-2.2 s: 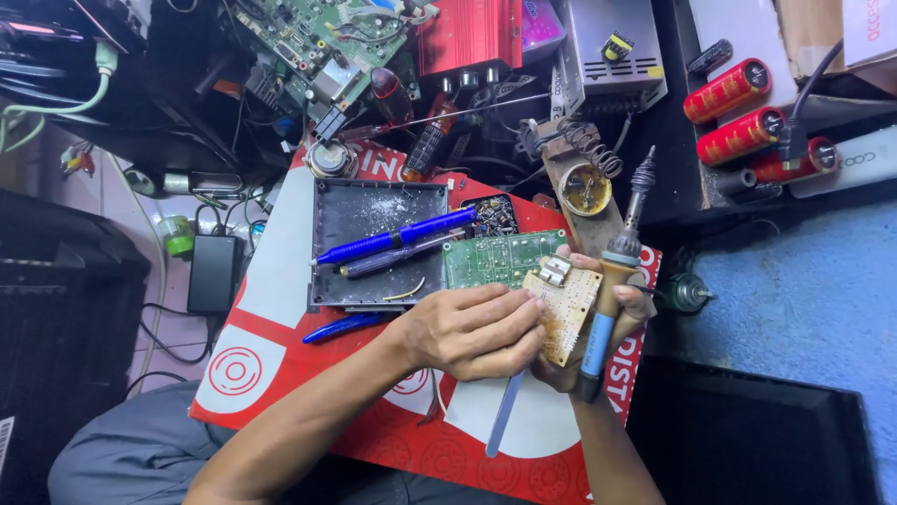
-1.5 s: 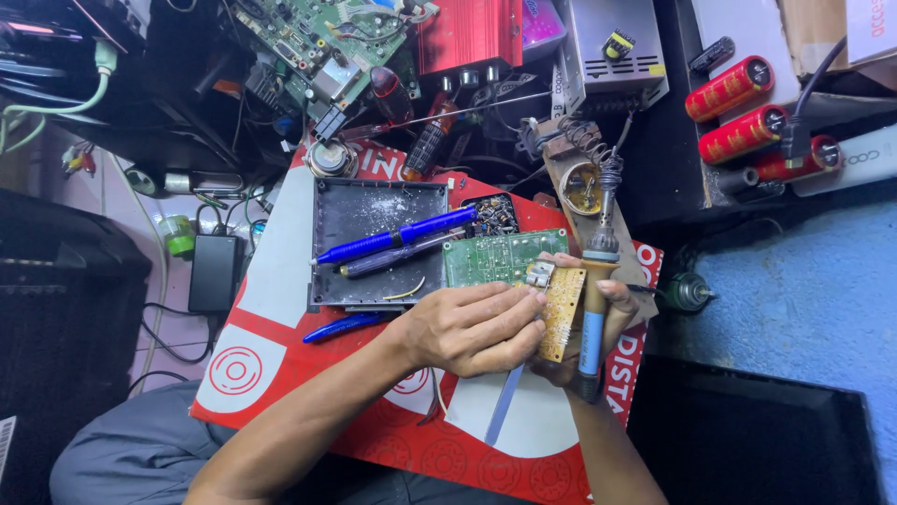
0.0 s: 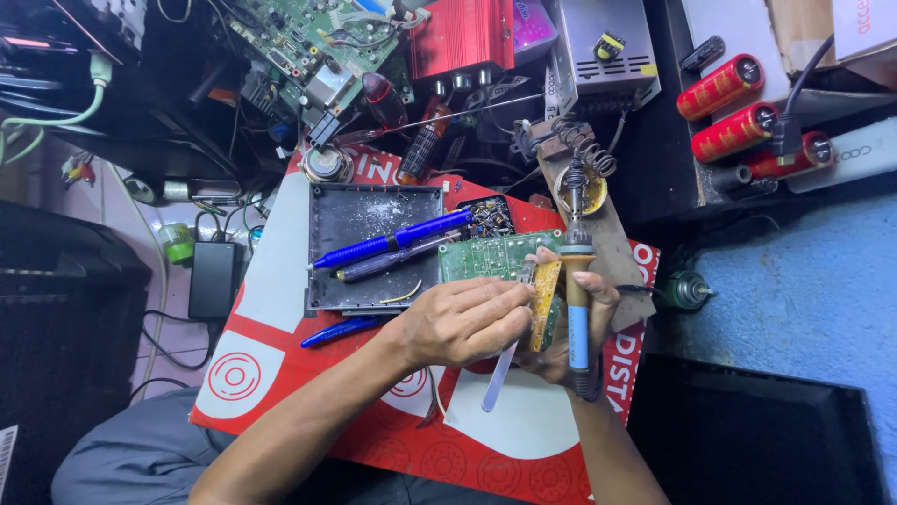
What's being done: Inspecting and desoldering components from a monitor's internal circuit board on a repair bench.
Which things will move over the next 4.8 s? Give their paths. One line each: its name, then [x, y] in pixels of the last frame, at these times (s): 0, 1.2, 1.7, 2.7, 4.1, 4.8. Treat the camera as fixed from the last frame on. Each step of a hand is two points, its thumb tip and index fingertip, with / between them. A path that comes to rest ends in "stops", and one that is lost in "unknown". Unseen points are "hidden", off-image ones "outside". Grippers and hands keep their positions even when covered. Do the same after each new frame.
soldering iron with blue and tan handle: [577, 281] [589, 274] [586, 274] [578, 272] [569, 275] [627, 292]
small tan and green circuit board: [544, 304] [558, 310] [556, 303] [547, 296] [494, 260] [490, 252]
metal tweezers: [506, 351] [490, 360] [503, 357] [507, 344] [438, 214] [432, 212]
left hand: [520, 329]/[526, 317] [520, 332]/[527, 317] [526, 327]/[530, 314] [523, 318]/[529, 308] [478, 237]/[478, 240] [471, 233]/[472, 236]
right hand: [488, 346]/[575, 278] [528, 393]/[590, 268] [536, 361]/[591, 266] [518, 350]/[582, 266] [540, 288]/[551, 264] [639, 293]/[625, 279]

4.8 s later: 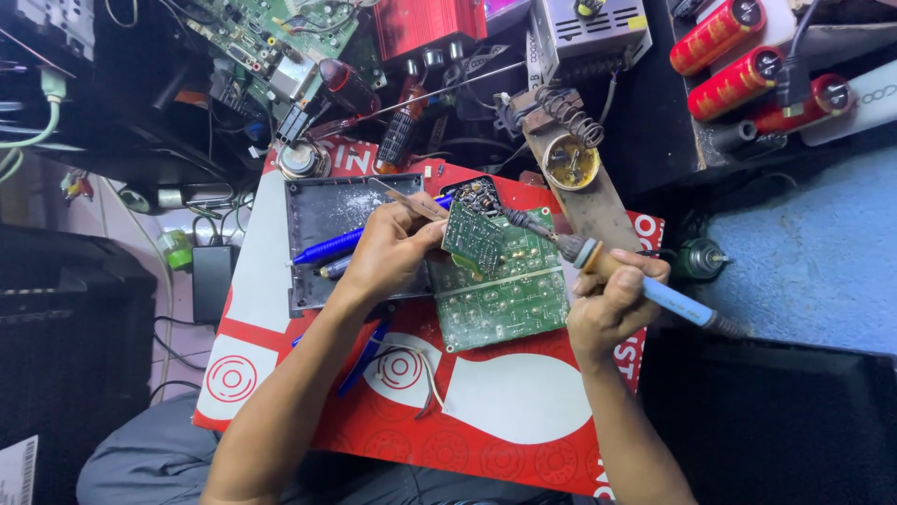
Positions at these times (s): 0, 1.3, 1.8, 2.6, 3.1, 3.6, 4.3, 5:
right hand: [632, 270]/[618, 256] [663, 264]/[622, 263] [663, 265]/[620, 263] [659, 256]/[620, 255] [661, 261]/[623, 264] [663, 261]/[625, 262] [655, 262]/[618, 260] [622, 254]/[614, 261]

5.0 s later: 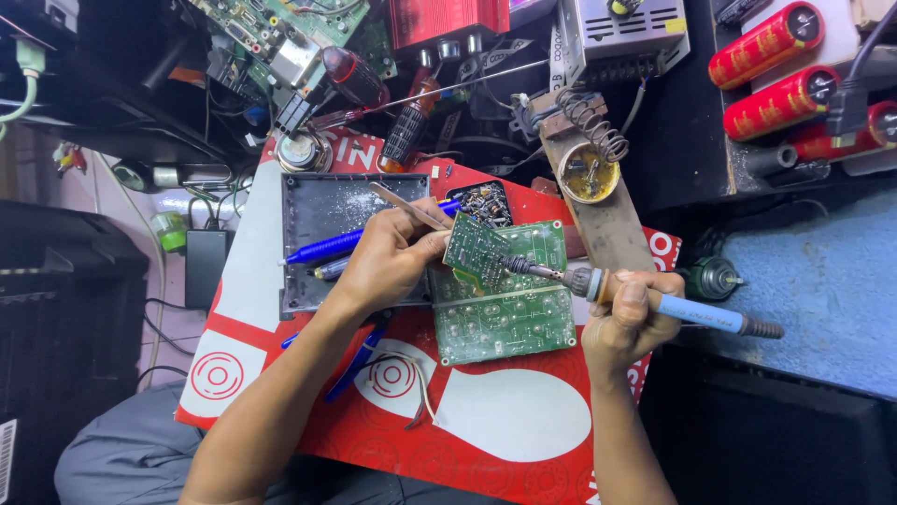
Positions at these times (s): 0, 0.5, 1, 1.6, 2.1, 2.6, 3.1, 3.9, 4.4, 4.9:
soldering iron with blue and tan handle: [631, 292] [622, 307] [610, 325] [601, 334] [602, 328] [603, 324] [601, 325] [600, 328] [600, 327] [592, 332]
right hand: [637, 279]/[627, 284] [619, 302]/[615, 293] [612, 322]/[604, 311] [600, 333]/[603, 325] [611, 329]/[608, 319] [611, 328]/[605, 319] [611, 327]/[605, 315] [609, 330]/[603, 318] [605, 328]/[603, 317] [597, 334]/[595, 325]

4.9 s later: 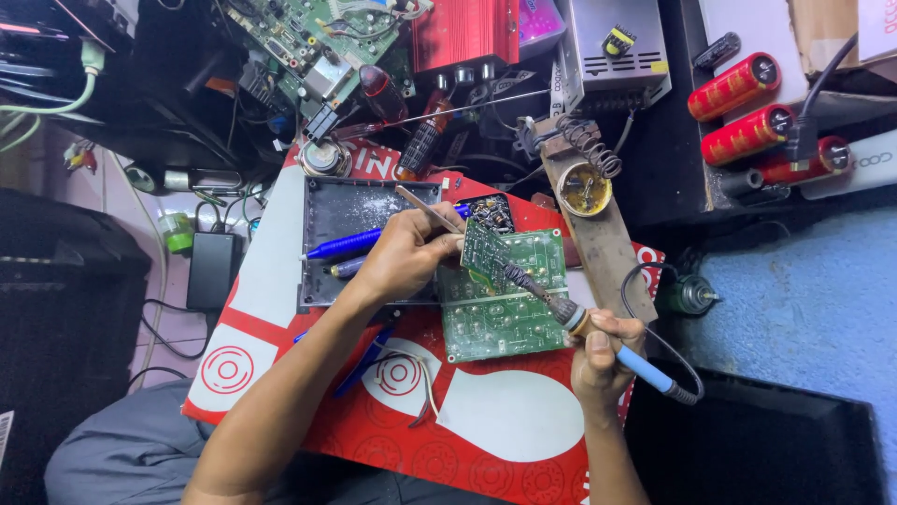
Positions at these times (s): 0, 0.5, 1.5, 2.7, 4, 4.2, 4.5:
soldering iron with blue and tan handle: [593, 332] [575, 360] [584, 345] [585, 344] [567, 263] [579, 261] [579, 261]
small tan and green circuit board: [485, 252] [485, 254] [484, 252] [486, 246] [530, 265] [545, 269] [547, 274]
metal tweezers: [429, 209] [430, 211] [430, 210] [437, 211] [446, 218] [450, 221] [452, 226]
right hand: [597, 334]/[595, 326] [567, 359]/[577, 358] [583, 344]/[587, 339] [587, 342]/[587, 335] [510, 309]/[567, 263] [513, 318]/[574, 265] [510, 325]/[574, 269]

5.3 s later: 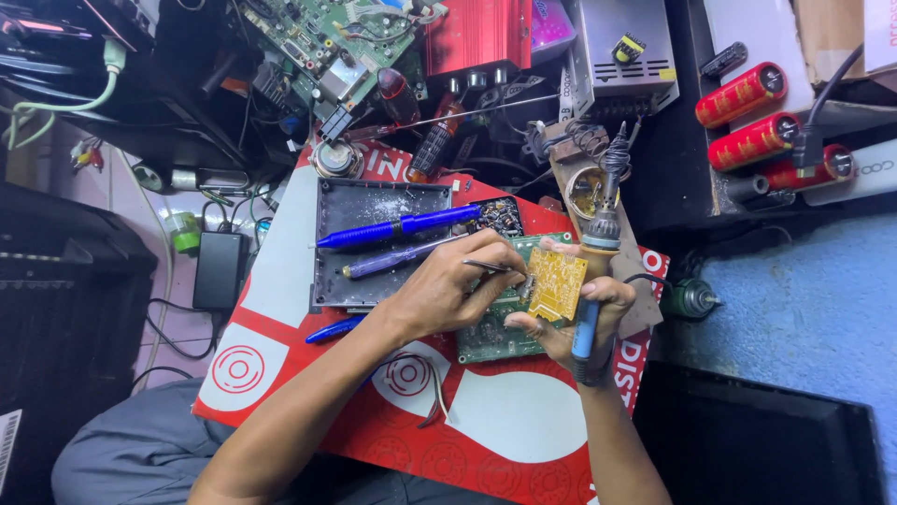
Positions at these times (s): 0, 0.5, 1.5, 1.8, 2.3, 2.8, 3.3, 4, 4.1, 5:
soldering iron with blue and tan handle: [594, 275] [604, 277] [590, 280] [592, 276] [591, 267] [594, 271] [601, 279] [619, 306] [617, 304] [605, 286]
small tan and green circuit board: [555, 283] [563, 289] [544, 290] [550, 288] [567, 283] [563, 292] [568, 304] [570, 331] [571, 327] [547, 297]
metal tweezers: [493, 268] [496, 285] [494, 282] [499, 279] [499, 292] [496, 292] [493, 314] [480, 334] [480, 332] [494, 308]
left hand: [518, 273]/[524, 271] [523, 278]/[532, 273] [525, 284]/[534, 282] [525, 283]/[531, 285] [527, 290]/[535, 285] [525, 291]/[533, 286] [529, 297]/[536, 294] [529, 302]/[534, 305] [529, 301]/[535, 301] [532, 296]/[537, 293]
right hand: [498, 310]/[567, 277] [497, 313]/[571, 283] [508, 339]/[572, 303] [504, 341]/[573, 293] [514, 340]/[581, 278] [515, 343]/[590, 286] [514, 352]/[597, 306] [508, 359]/[595, 312] [508, 356]/[592, 309] [515, 354]/[589, 306]

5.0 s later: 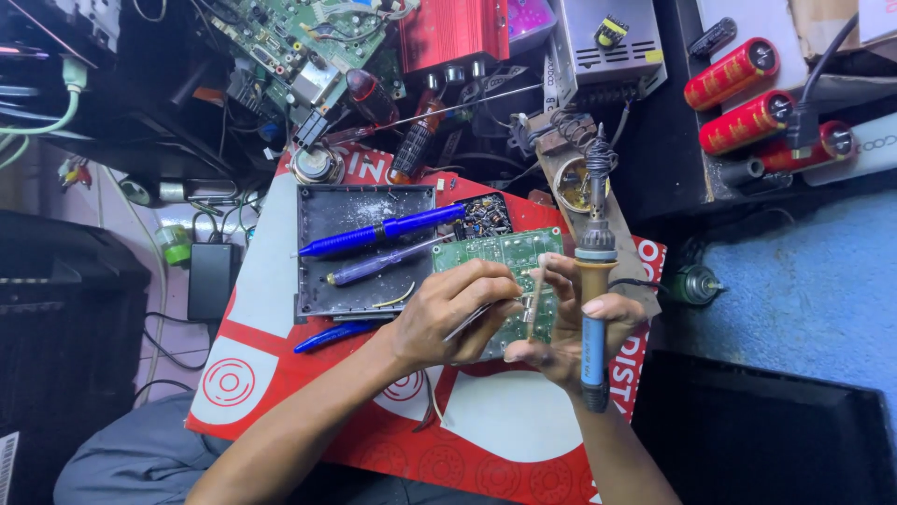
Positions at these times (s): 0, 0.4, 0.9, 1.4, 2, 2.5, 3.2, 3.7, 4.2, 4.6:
soldering iron with blue and tan handle: [594, 283] [591, 283] [588, 286] [587, 289] [584, 279] [576, 276] [565, 272] [575, 265] [582, 263] [584, 266]
small tan and green circuit board: [535, 297] [515, 288] [510, 288] [511, 290] [511, 287] [510, 284] [508, 279] [531, 286] [553, 284] [566, 278]
metal tweezers: [476, 314] [462, 282] [457, 271] [454, 257] [455, 256] [457, 257] [462, 262] [479, 284] [475, 286] [457, 264]
left hand: [515, 300]/[520, 297] [514, 294]/[512, 291] [510, 294]/[501, 307] [501, 298]/[491, 316] [504, 300]/[491, 318] [506, 294]/[486, 314] [514, 281]/[496, 300] [513, 290]/[519, 288] [512, 291]/[517, 286] [495, 271]/[487, 259]
right hand: [504, 358]/[579, 305] [491, 342]/[565, 303] [490, 336]/[574, 308] [490, 327]/[576, 307] [491, 329]/[575, 304] [496, 327]/[566, 303] [491, 322]/[555, 296] [510, 334]/[567, 292] [538, 333]/[581, 282] [576, 334]/[593, 278]

